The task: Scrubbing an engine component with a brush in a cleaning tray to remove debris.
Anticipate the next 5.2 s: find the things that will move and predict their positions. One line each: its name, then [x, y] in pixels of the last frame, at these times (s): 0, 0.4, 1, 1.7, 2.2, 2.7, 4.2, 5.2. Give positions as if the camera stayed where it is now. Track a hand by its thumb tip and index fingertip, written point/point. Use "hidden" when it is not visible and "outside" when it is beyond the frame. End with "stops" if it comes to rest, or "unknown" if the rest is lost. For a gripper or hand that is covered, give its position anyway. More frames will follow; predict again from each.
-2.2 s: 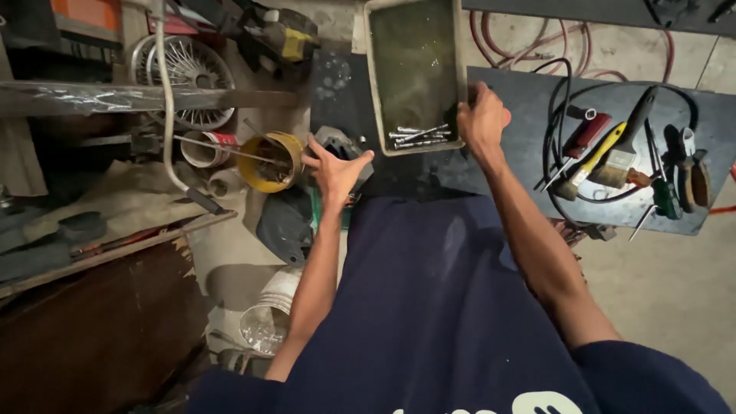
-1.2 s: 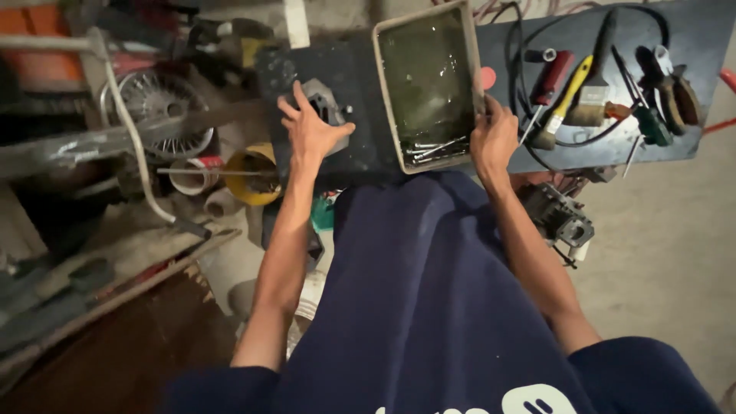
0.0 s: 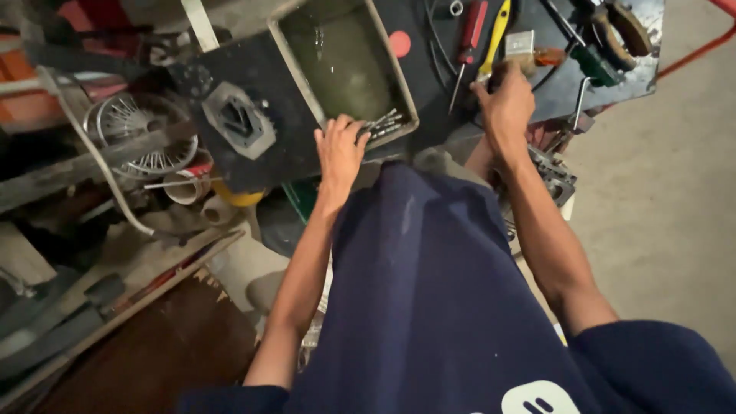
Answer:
yellow-handled brush: [495, 44] [518, 32] [383, 68] [357, 92] [357, 100] [365, 94] [375, 81] [388, 64]
long silver bolt: hidden hidden [333, 115] [339, 110] [333, 97] [337, 90] [334, 79] [339, 97]
left hand: [367, 134]/[363, 124] [360, 133]/[356, 128] [326, 129]/[335, 121] [336, 120]/[342, 116] [326, 120]/[331, 114] [330, 114]/[327, 107] [328, 111]/[331, 109] [315, 102]/[340, 115]
right hand: [473, 85]/[497, 73] [482, 78]/[496, 73] [361, 79]/[363, 65] [325, 104]/[323, 92] [323, 111]/[320, 100] [326, 103]/[326, 91] [332, 94]/[333, 88] [349, 84]/[347, 59]

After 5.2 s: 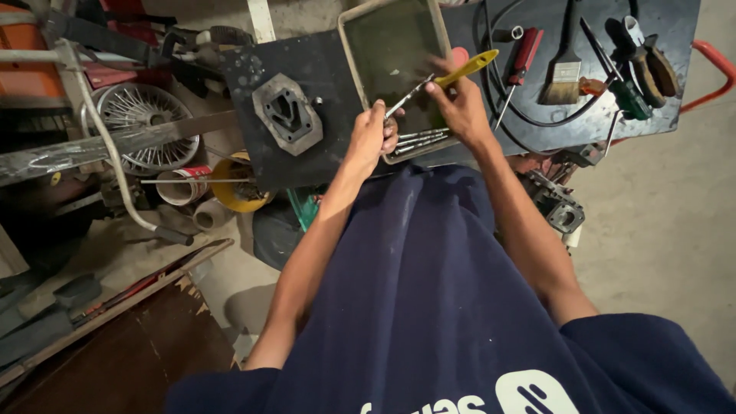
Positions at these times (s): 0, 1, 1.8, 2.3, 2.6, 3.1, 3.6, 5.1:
yellow-handled brush: [460, 72] [462, 84] [435, 95] [461, 74] [446, 82] [442, 84] [451, 78] [452, 62]
long silver bolt: [406, 99] [392, 92] [401, 90] [401, 98] [401, 94] stops
left hand: [382, 101]/[403, 117] [378, 112]/[387, 111] [390, 110]/[398, 113] [392, 110]/[400, 115] [391, 107]/[400, 114] stops
right hand: [427, 85]/[428, 61] [432, 87]/[444, 78] [413, 89]/[414, 75] [433, 69]/[436, 67] [419, 78]/[418, 69] [419, 80]/[419, 67] [432, 76]/[424, 66] [409, 70]/[414, 61]

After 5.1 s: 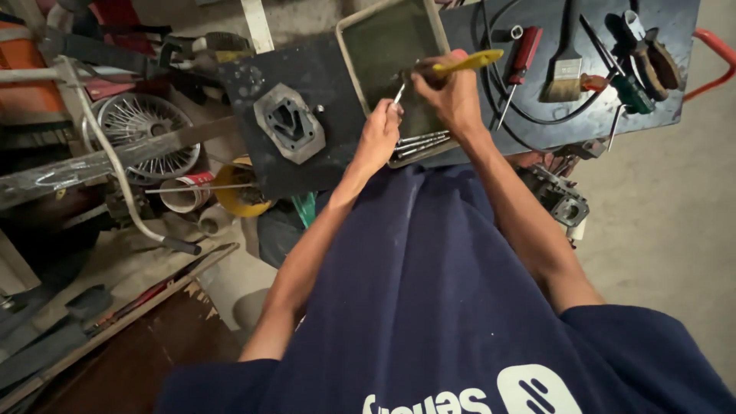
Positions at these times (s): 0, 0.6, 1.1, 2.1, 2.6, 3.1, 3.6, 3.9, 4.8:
yellow-handled brush: [455, 66] [446, 90] [455, 80] [462, 86] [450, 102] [460, 96] [471, 93] [472, 104] [449, 113]
long silver bolt: [399, 94] [405, 84] [405, 92] [404, 91] [406, 88] [404, 82] [405, 84] [400, 66] [410, 105]
left hand: [394, 106]/[400, 113] [395, 106]/[401, 111] [398, 108]/[404, 114] [396, 108]/[400, 112] [395, 110]/[399, 113] [393, 104]/[399, 111] [396, 103]/[401, 108] [389, 96]/[394, 97] [421, 108]/[417, 100]
right hand: [412, 75]/[417, 66] [410, 84]/[410, 75] [417, 73]/[419, 65] [422, 75]/[424, 65] [411, 93]/[415, 81] [420, 86]/[421, 78] [425, 74]/[428, 63] [429, 93]/[435, 85] [422, 97]/[414, 92]

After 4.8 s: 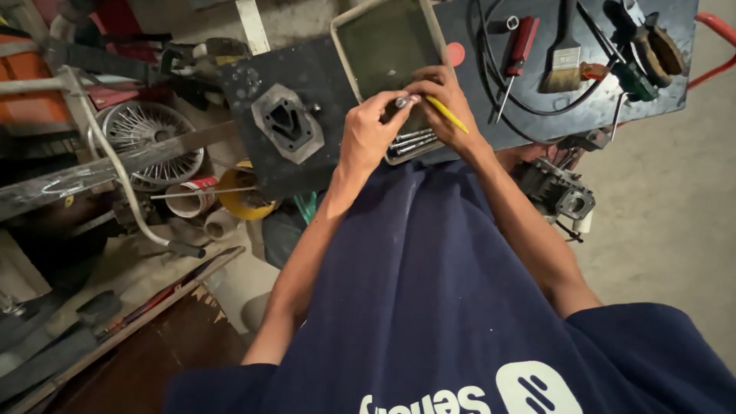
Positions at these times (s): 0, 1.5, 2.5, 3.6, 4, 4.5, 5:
yellow-handled brush: [442, 110] [473, 108] [447, 97] [465, 108] [466, 102] [480, 89] [463, 90]
long silver bolt: [401, 103] [389, 89] [384, 71] [381, 86] [393, 88] [391, 81] [389, 83]
left hand: [412, 106]/[408, 98] [382, 75]/[388, 70] [381, 72]/[391, 65] [375, 73]/[382, 71] [385, 73]/[392, 68] [380, 71]/[391, 64] [381, 72]/[388, 63]
right hand: [413, 96]/[405, 91] [427, 101]/[432, 88] [404, 97]/[404, 88] [421, 114]/[424, 103] [418, 87]/[421, 77] [433, 85]/[434, 76] [419, 89]/[419, 77]

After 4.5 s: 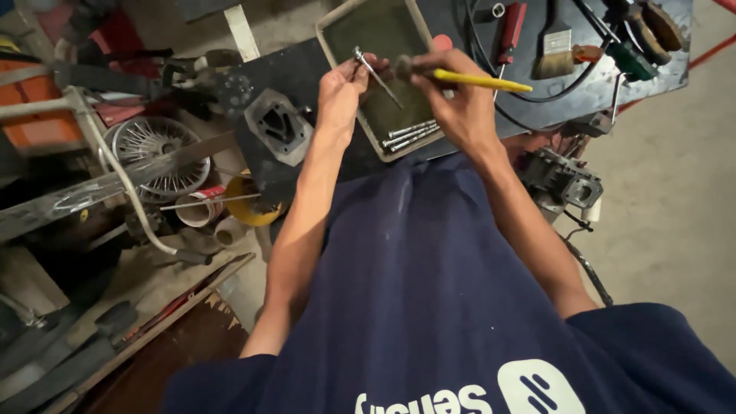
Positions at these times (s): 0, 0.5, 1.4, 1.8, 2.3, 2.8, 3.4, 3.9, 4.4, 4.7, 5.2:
yellow-handled brush: [462, 78] [447, 81] [477, 72] [473, 83] [483, 89] [478, 90] [472, 84] [463, 81] [482, 96] [518, 113] [534, 121]
long silver bolt: [379, 78] [378, 80] [371, 64] [371, 55] outside hidden hidden hidden hidden hidden hidden
left hand: [368, 69]/[378, 60] [369, 70]/[375, 60] [373, 65]/[370, 59] [376, 54]/[370, 44] outside outside outside outside unknown
right hand: [415, 77]/[415, 68] [403, 82]/[401, 70] [429, 79]/[434, 73] [426, 91]/[430, 83] [435, 95]/[438, 88] [434, 93]/[439, 87] [426, 86]/[429, 81] [419, 85]/[421, 80] [434, 95]/[442, 82] [478, 101]/[486, 94] [492, 110]/[501, 101]

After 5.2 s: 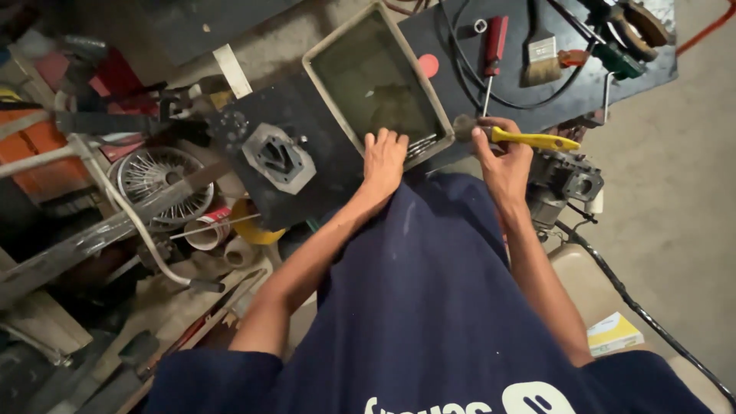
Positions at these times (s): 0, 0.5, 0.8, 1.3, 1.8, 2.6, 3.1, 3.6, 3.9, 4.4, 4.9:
yellow-handled brush: [517, 137] [519, 134] [515, 129] [456, 113] [438, 96] [440, 90] [433, 93] [428, 106] [423, 106] [429, 103] [430, 114]
long silver bolt: hidden hidden [415, 131] [390, 112] [382, 116] [385, 115] [379, 114] [367, 121] [367, 118] [377, 116] [353, 107]
left hand: [400, 148]/[405, 145] [396, 149]/[403, 131] [408, 144]/[402, 140] [388, 131]/[385, 125] [376, 126]/[378, 122] [377, 127]/[381, 123] [372, 123]/[375, 118] [372, 120]/[367, 114] [375, 121]/[369, 113] [383, 121]/[376, 112] [363, 108]/[361, 102]
right hand: [476, 129]/[483, 119] [477, 128]/[484, 117] [473, 121]/[479, 111] [421, 115]/[427, 103] [394, 108]/[398, 93] [392, 109]/[398, 93] [390, 106]/[392, 92] [385, 114]/[389, 102] [382, 112]/[385, 98] [382, 111]/[383, 101] [378, 121]/[386, 105]

